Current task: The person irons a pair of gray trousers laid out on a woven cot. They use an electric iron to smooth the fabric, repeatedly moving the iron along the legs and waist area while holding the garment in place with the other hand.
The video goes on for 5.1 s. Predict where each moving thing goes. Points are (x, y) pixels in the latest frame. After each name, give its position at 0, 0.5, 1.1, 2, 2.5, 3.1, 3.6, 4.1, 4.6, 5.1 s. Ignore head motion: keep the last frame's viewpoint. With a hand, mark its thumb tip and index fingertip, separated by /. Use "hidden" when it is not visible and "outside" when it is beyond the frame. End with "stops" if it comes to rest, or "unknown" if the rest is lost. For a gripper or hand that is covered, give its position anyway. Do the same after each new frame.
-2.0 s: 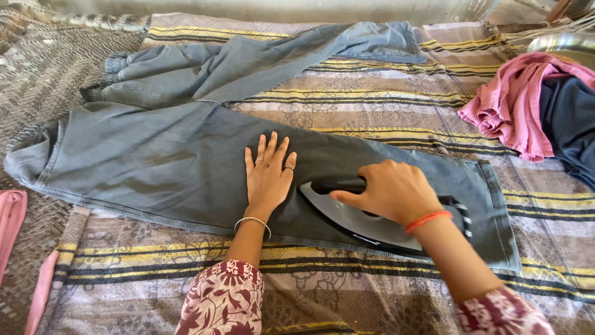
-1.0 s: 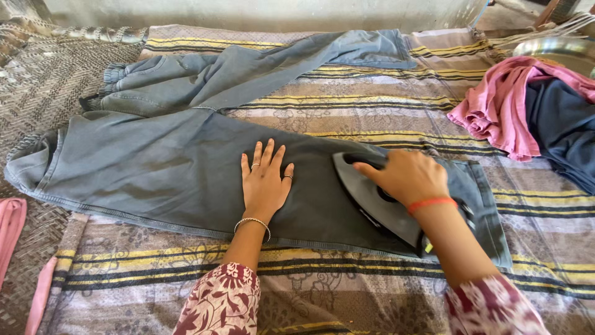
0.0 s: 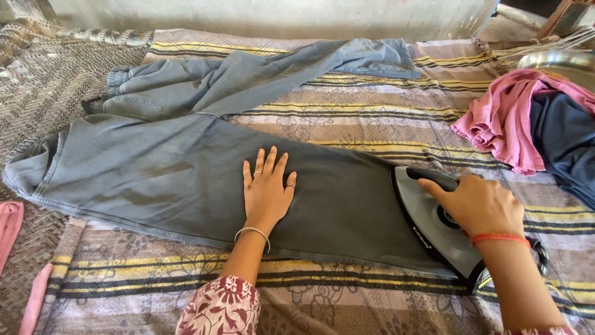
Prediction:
black and silver electric iron: (443, 221) (465, 226) (469, 226) (474, 232) (493, 239) (451, 234) (412, 190) (453, 201) (409, 186) (403, 240)
right hand: (421, 183)/(460, 190) (443, 187)/(482, 204) (449, 188)/(486, 204) (456, 191)/(498, 209) (473, 196)/(514, 219) (426, 209)/(457, 216) (383, 164)/(419, 168) (427, 177)/(460, 188) (382, 166)/(413, 170) (376, 230)/(402, 220)

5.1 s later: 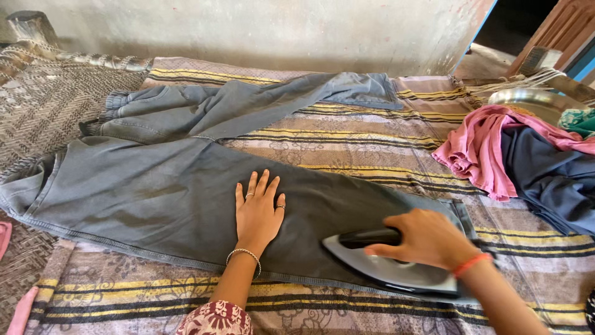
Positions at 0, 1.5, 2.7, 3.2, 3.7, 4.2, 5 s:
black and silver electric iron: (395, 262) (351, 240) (342, 199) (305, 183) (293, 178) (262, 168) (245, 192)
left hand: (282, 197)/(275, 178) (230, 203)/(222, 182) (206, 157)/(187, 134) (192, 137)/(184, 135) (196, 127)/(187, 126) (184, 158)/(177, 140) (163, 180)/(156, 171)
right hand: (370, 253)/(394, 243) (323, 221)/(359, 220) (316, 185)/(349, 191) (277, 168)/(310, 172) (265, 162)/(298, 164) (229, 151)/(261, 147) (208, 177)/(246, 168)

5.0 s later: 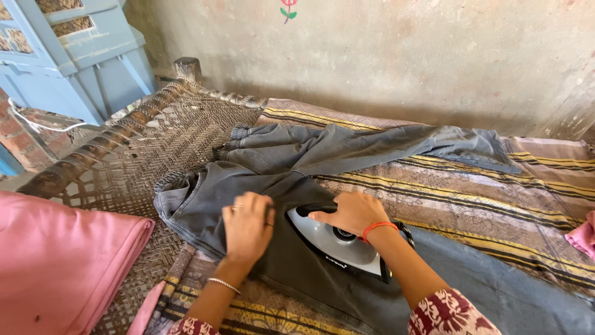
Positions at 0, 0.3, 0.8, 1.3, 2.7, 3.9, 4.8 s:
black and silver electric iron: (341, 239) (362, 270) (346, 286) (400, 306) (382, 291) (425, 270) (461, 301)
left hand: (270, 212)/(267, 203) (271, 238)/(269, 234) (283, 238)/(285, 231) (320, 242)/(321, 232) (329, 251)/(326, 228) (350, 257)/(344, 232) (368, 265)/(361, 237)
right hand: (311, 218)/(344, 214) (329, 249)/(362, 242) (311, 267)/(347, 258) (369, 274)/(406, 280) (364, 269)/(370, 238) (406, 239)/(419, 224) (444, 275)/(450, 245)

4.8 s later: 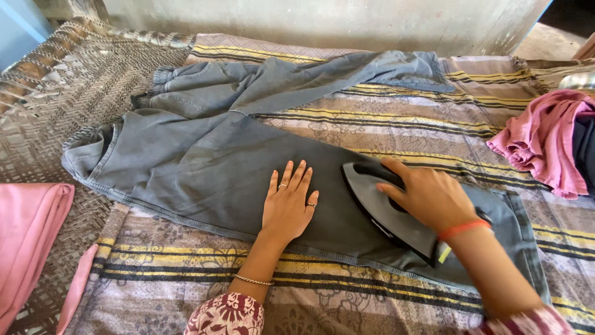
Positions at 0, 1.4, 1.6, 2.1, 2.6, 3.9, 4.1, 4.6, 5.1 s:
black and silver electric iron: (394, 207) (331, 232) (360, 235) (408, 219) (469, 245) (476, 229) (444, 200) (433, 237) (441, 214)
left hand: (315, 193)/(308, 168) (263, 161)/(278, 151) (285, 174)/(291, 161) (310, 198)/(304, 172) (303, 197)/(300, 174) (327, 262)/(335, 255) (317, 257)/(324, 254) (345, 205)/(343, 184) (350, 215)/(339, 184)
right hand: (380, 187)/(385, 161) (308, 225)/(310, 190) (340, 227)/(344, 191) (393, 193)/(414, 181) (455, 222)/(473, 207) (458, 212)/(475, 190) (426, 178)/(445, 166) (415, 225)/(424, 192) (423, 188)/(444, 179)

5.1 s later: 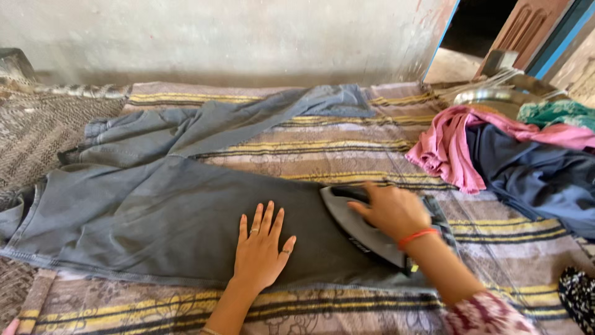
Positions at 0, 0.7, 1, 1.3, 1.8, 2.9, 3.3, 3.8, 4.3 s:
black and silver electric iron: (370, 224) (419, 242) (424, 271) (376, 268) (409, 246) (335, 233) (288, 206) (274, 237) (255, 247)
left hand: (293, 238)/(279, 210) (291, 239)/(278, 211) (289, 240)/(278, 210) (284, 232)/(276, 208) (287, 236)/(277, 210) (265, 233)/(250, 204) (254, 230)/(237, 204) (205, 218)/(195, 199) (187, 210)/(190, 196)
right hand: (351, 203)/(369, 192) (401, 220)/(422, 211) (407, 269)/(410, 227) (361, 267)/(362, 228) (391, 233)/(402, 211) (314, 222)/(332, 202) (266, 191)/(283, 178) (249, 224)/(269, 204) (230, 242)/(247, 217)

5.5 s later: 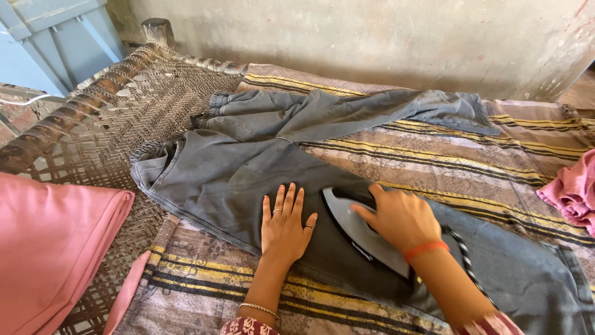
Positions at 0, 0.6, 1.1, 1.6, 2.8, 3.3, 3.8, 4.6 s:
black and silver electric iron: (372, 230) (386, 232) (421, 259) (422, 238) (510, 299) (532, 299) (551, 293) (501, 315)
left hand: (314, 215)/(299, 188) (338, 228)/(328, 198) (341, 231)/(331, 202) stops
right hand: (354, 207)/(377, 197) (371, 205)/(396, 199) (401, 229)/(429, 225) (408, 208)/(437, 208) (494, 265)/(531, 270) (516, 268)/(549, 267) (536, 258)/(566, 254) (487, 310)/(488, 264)

